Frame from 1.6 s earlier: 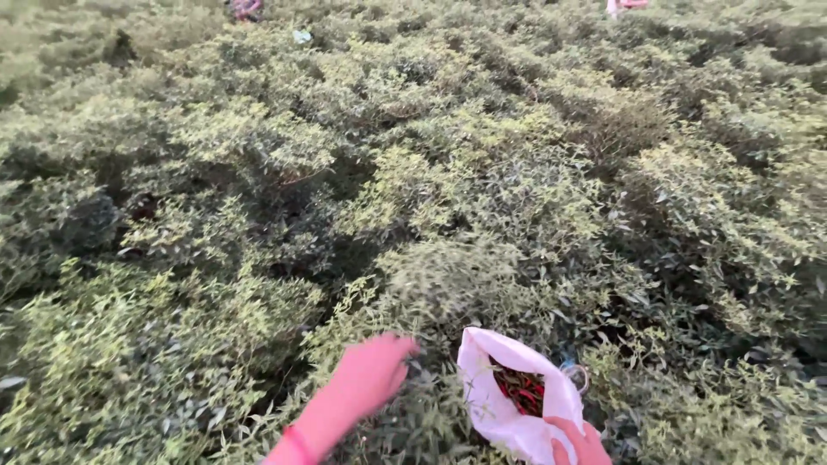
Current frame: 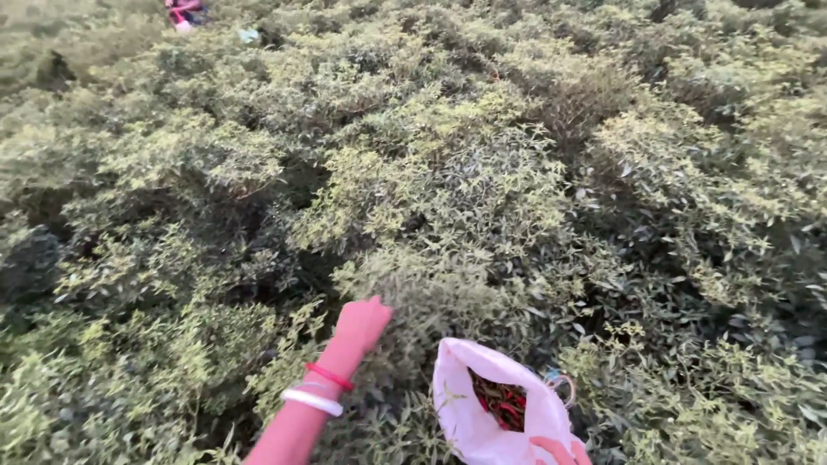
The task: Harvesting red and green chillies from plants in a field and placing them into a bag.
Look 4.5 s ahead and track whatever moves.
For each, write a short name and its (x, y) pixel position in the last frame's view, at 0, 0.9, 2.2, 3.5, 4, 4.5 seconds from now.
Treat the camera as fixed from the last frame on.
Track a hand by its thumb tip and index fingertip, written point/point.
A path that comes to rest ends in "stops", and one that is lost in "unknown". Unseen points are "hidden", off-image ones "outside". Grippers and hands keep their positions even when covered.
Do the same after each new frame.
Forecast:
white sack of chillies: (501, 403) (513, 397) (510, 386) (508, 403) (511, 406) (513, 408)
left hand: (376, 320)/(378, 319) outside (353, 359)/(354, 335) (387, 287)/(385, 280) (399, 324)/(398, 320) (469, 367)/(456, 339)
right hand: (539, 454)/(536, 440) (550, 449)/(546, 424) (545, 441)/(540, 418) (537, 460)/(533, 437) unknown

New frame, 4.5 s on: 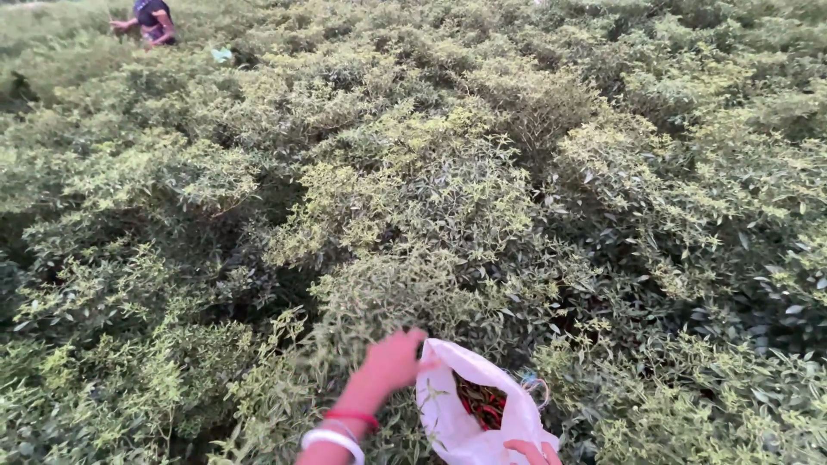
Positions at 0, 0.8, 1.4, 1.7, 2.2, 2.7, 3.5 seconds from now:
white sack of chillies: (481, 404) (460, 399) (455, 397) (461, 386) (465, 388) (466, 404) (438, 388)
left hand: (430, 361)/(418, 336) (397, 410)/(396, 391) (401, 424)/(396, 403) (405, 424)/(402, 403) (406, 427)/(401, 405) (413, 421)/(412, 401) (324, 421)/(326, 398)

